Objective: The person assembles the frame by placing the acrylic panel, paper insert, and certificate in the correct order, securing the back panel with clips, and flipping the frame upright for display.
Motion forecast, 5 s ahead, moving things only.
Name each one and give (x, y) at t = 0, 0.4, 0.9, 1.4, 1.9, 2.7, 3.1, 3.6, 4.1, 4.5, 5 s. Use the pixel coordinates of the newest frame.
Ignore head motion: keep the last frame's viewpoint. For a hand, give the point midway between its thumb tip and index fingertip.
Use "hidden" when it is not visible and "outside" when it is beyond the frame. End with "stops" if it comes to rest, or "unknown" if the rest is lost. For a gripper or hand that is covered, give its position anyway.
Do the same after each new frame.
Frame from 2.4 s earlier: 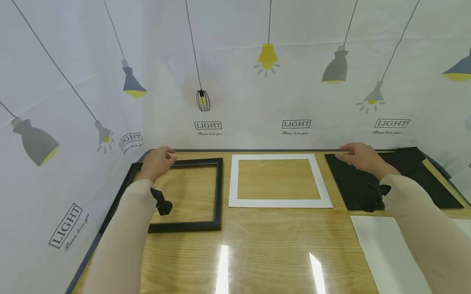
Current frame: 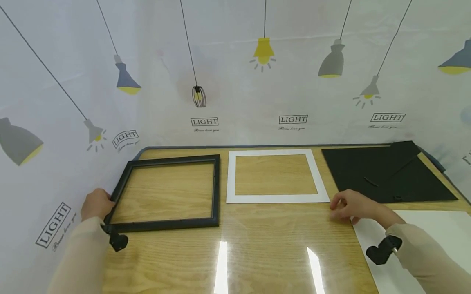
right hand: (326, 210) (326, 211) (326, 210) (327, 211) (327, 210) (325, 210) (327, 208) (328, 206) (331, 201) stops

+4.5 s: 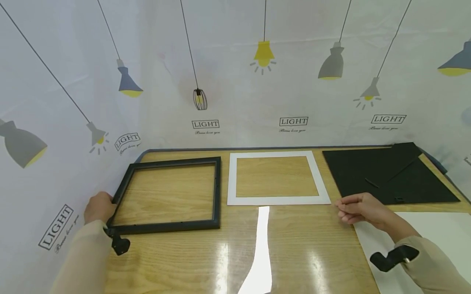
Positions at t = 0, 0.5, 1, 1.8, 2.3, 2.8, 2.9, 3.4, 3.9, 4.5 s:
clear acrylic panel: (283, 243) (284, 241) (283, 236) (271, 223) (258, 213) (246, 205) (244, 205) (229, 197) (215, 189) (209, 187)
left hand: (120, 202) (120, 203) (120, 202) (120, 203) (121, 203) (123, 201) (125, 197) (144, 178) (160, 175) (161, 179)
right hand: (332, 203) (334, 201) (334, 199) (321, 188) (309, 181) (297, 176) (295, 175) (281, 170) (270, 162) (260, 158)

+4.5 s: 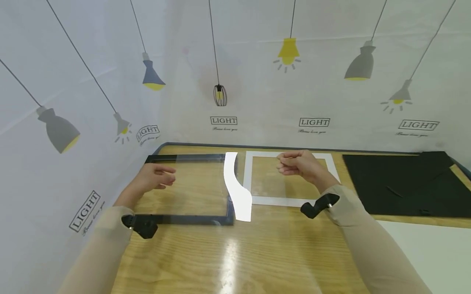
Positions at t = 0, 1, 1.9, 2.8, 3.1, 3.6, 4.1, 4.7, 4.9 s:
clear acrylic panel: (224, 184) (206, 187) (193, 188) (189, 187) stops
left hand: (178, 173) (164, 172) (152, 174) (151, 173) (151, 173) (150, 173) (150, 174) (148, 175) (146, 175)
right hand: (278, 158) (257, 156) (239, 155) (234, 153) (233, 154) (233, 155) (231, 156) stops

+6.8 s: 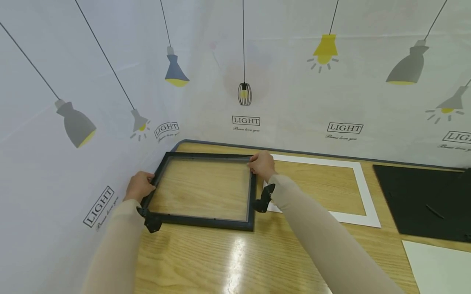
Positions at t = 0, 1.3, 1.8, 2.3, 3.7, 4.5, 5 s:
right hand: (249, 163) (247, 161) (247, 165) (246, 177) (256, 167) (299, 164) (321, 168)

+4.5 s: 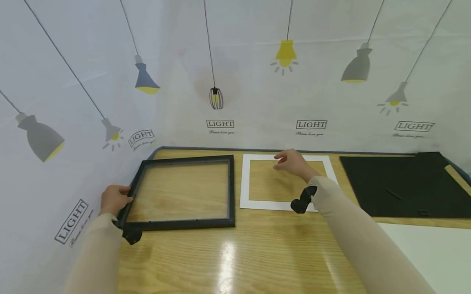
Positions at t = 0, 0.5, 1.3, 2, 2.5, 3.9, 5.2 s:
right hand: (273, 162) (293, 164) (318, 168) (329, 175) (328, 178) (329, 179) (333, 168)

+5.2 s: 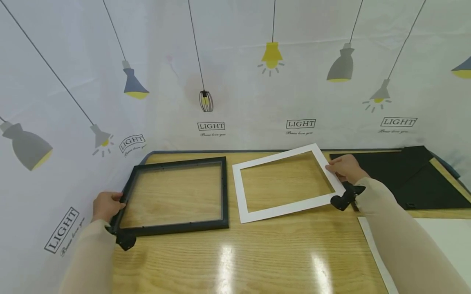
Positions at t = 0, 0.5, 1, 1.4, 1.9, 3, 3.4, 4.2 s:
white paper mat border: (284, 183) (286, 180) (288, 178) (289, 175) (287, 172) (260, 173) (246, 175) (222, 172)
left hand: (130, 198) (130, 198) (130, 198) (129, 198) (129, 198) (136, 190) (150, 180) (173, 176)
right hand: (323, 165) (325, 164) (328, 163) (330, 160) (329, 158) (304, 157) (291, 158) (269, 158)

